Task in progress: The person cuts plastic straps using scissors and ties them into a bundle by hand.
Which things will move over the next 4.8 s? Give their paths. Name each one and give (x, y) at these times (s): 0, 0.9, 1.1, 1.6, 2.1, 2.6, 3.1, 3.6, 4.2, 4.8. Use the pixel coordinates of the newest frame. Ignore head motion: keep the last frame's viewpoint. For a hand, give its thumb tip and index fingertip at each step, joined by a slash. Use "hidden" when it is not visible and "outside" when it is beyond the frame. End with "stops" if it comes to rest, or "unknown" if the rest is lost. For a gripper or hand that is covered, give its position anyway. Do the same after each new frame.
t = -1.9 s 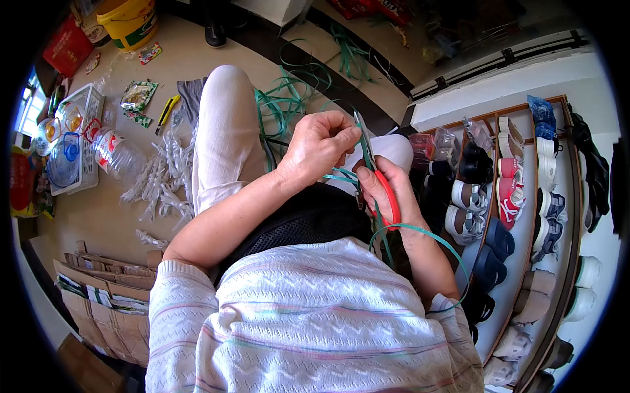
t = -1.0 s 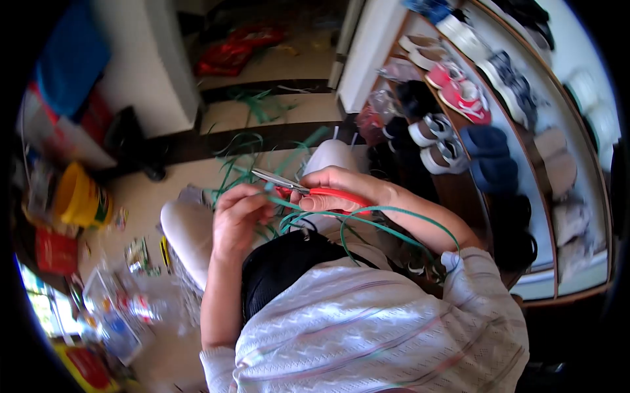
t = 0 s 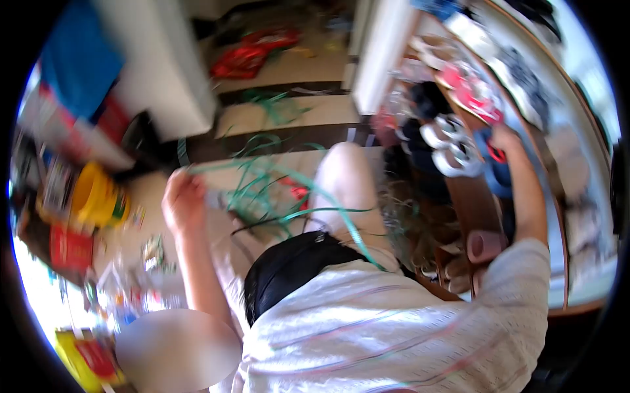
green plastic strap bundle: (266, 167) (327, 169) (356, 116) (378, 112) (356, 3) (207, 128) (204, 119) (213, 125) (239, 100) (235, 126)
loose green plastic strap: hidden (184, 165) (186, 166) (117, 167) (200, 166) hidden hidden hidden hidden hidden
left hand: (178, 174)/(183, 173) (178, 170)/(179, 163) (181, 175)/(183, 167) (63, 153)/(62, 153) (170, 137)/(174, 136) (206, 132)/(210, 132) (197, 127)/(202, 125) (201, 120)/(204, 119) (230, 123)/(236, 129) (231, 134)/(232, 141)
right hand: (494, 142)/(496, 138) (278, 140)/(276, 144) (319, 83)/(316, 86) outside outside (200, 118)/(201, 114) (212, 112)/(217, 119) (219, 122)/(219, 131) (242, 80)/(236, 86) (221, 108)/(220, 102)

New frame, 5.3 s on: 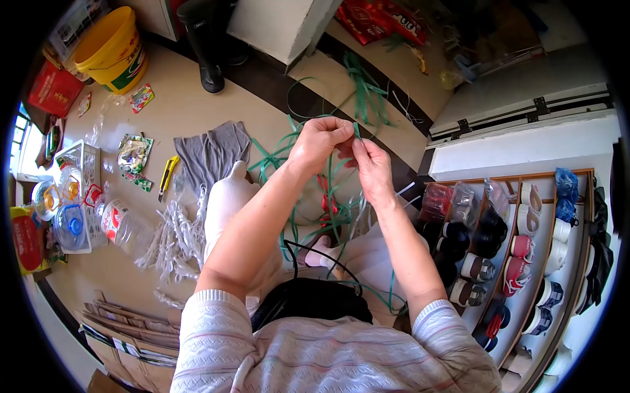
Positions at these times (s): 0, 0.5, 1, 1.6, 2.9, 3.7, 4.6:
green plastic strap bundle: (355, 133) (344, 141) (395, 134) (398, 130) (390, 99) (350, 119) (337, 150)
left hand: (352, 125)/(353, 131) (351, 123)/(352, 121) (384, 173)/(387, 179) (339, 115)/(342, 120) (344, 103)/(370, 124) (356, 154)/(355, 147) (322, 110)/(327, 105)
right hand: (355, 140)/(345, 147) (349, 135)/(336, 133) (414, 101)/(403, 103) (419, 123)/(411, 121) (385, 103)/(369, 114) (362, 132)/(371, 137) (321, 183)/(324, 188)

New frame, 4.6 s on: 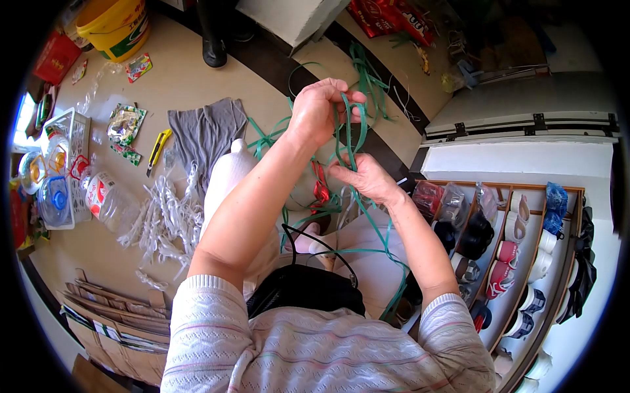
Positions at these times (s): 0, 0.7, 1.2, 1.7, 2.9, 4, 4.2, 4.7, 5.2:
green plastic strap bundle: (350, 136) (361, 145) (344, 139) (439, 93) (463, 147) (354, 144) (350, 152) (342, 147) (345, 144)
left hand: (340, 94)/(346, 88) (383, 115)/(378, 121) (355, 72)/(351, 94) (401, 149)/(405, 163) (365, 106)/(360, 107) (351, 82)/(360, 95) (378, 99)/(375, 98) (345, 69)/(345, 99) (333, 54)/(348, 84)
right hand: (330, 167)/(332, 173) (344, 167)/(348, 182) (343, 147)/(333, 163) (442, 86)/(425, 100) (458, 158)/(461, 173) (344, 157)/(349, 175) (336, 161)/(343, 179) (333, 154)/(327, 152) (341, 146)/(335, 157)

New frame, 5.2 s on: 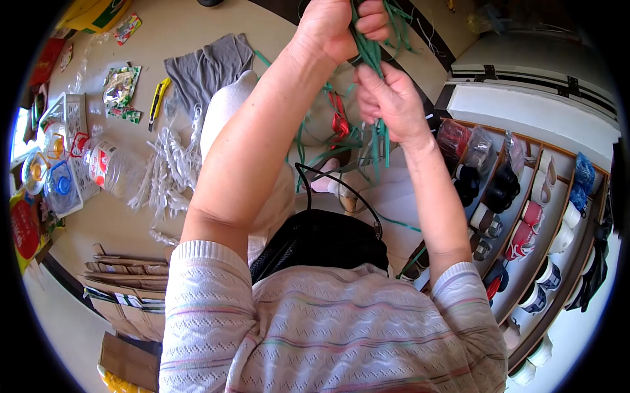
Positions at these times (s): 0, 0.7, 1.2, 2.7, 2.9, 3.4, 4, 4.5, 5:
green plastic strap bundle: (371, 64) (602, 114) (592, 182) (439, 289) (442, 283) (450, 294) (436, 312) (454, 313) (413, 317)
left hand: outside (353, 16)/(351, 16) (324, 94)/(335, 46) (420, 285)/(427, 279) (421, 284)/(414, 280) (435, 294)/(414, 287) (412, 287)/(398, 272) (428, 352)/(410, 345) (397, 298)/(398, 294)

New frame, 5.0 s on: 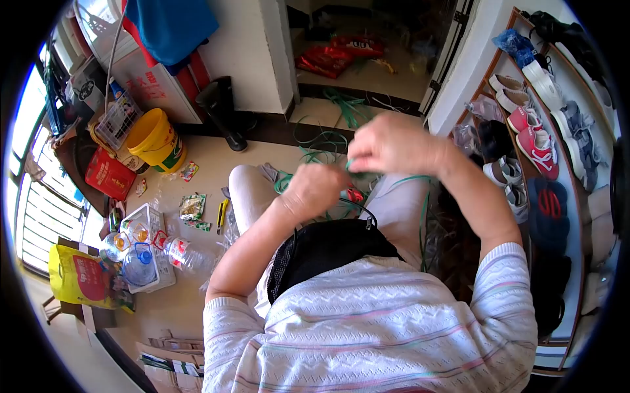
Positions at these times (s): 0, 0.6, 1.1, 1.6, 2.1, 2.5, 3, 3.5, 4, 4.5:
green plastic strap bundle: (340, 175) (337, 170) (305, 131) (336, 144) (342, 174) (332, 138) (326, 159) (335, 149) (303, 132) (354, 185)
left hand: (338, 184)/(338, 182) (323, 179)/(326, 173) (304, 141)/(296, 147) (326, 163)/(317, 164) (328, 180)/(330, 172) (317, 160)/(315, 148) (325, 177)/(334, 165) (327, 172)/(329, 157) (299, 151)/(296, 138) (331, 190)/(343, 177)
right hand: (357, 169)/(362, 162) (354, 160)/(361, 157) (347, 192)/(354, 192) (351, 147)/(353, 159) (347, 162)/(350, 155) (344, 172)/(345, 182) (340, 179)/(349, 172) (350, 158)/(358, 173) (327, 188)/(330, 202) (364, 141)/(368, 140)

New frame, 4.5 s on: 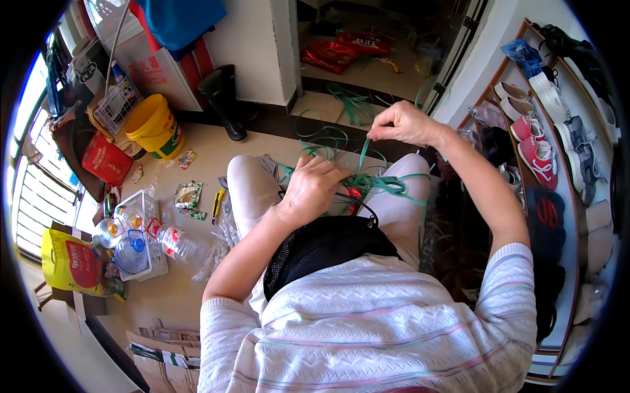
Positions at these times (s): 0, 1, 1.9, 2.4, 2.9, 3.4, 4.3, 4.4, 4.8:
green plastic strap bundle: (358, 182) (292, 118) (307, 135) (300, 130) (301, 137) (323, 135) (325, 146) (334, 171) (324, 133)
left hand: (335, 185)/(348, 173) (299, 122)/(299, 119) (306, 131)/(309, 138) (313, 143)/(308, 147) (300, 132)/(308, 140) (317, 152)/(328, 159) (310, 150)/(323, 152) (326, 178)/(332, 180) (324, 144)/(321, 150)
right hand: (371, 138)/(375, 137) (313, 167)/(307, 186) (332, 158)/(329, 148) (338, 142)/(341, 148) (327, 156)/(323, 126) (346, 137)/(341, 137) (345, 159)/(346, 171) (348, 155)/(346, 163) (329, 166)/(342, 160)

